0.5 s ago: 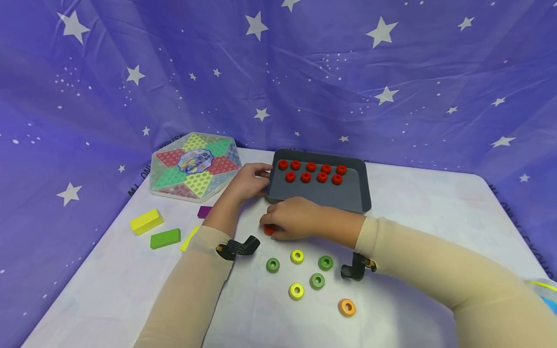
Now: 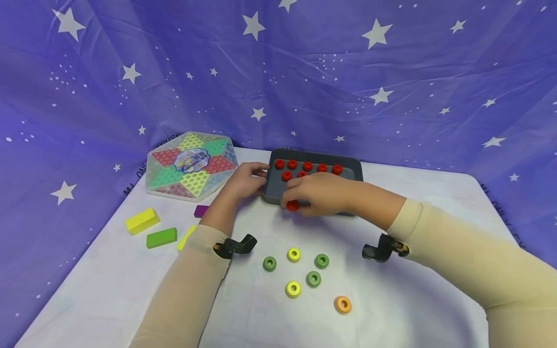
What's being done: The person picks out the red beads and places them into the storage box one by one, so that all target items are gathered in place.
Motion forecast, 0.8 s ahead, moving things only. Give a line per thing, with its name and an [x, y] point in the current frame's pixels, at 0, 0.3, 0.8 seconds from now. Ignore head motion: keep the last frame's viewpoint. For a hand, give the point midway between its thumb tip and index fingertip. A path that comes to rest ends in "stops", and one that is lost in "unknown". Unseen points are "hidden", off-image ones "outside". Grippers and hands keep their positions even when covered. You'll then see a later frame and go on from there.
red bead: [292, 206] [312, 184] [315, 179]
right hand: [293, 213] [314, 190] [317, 183]

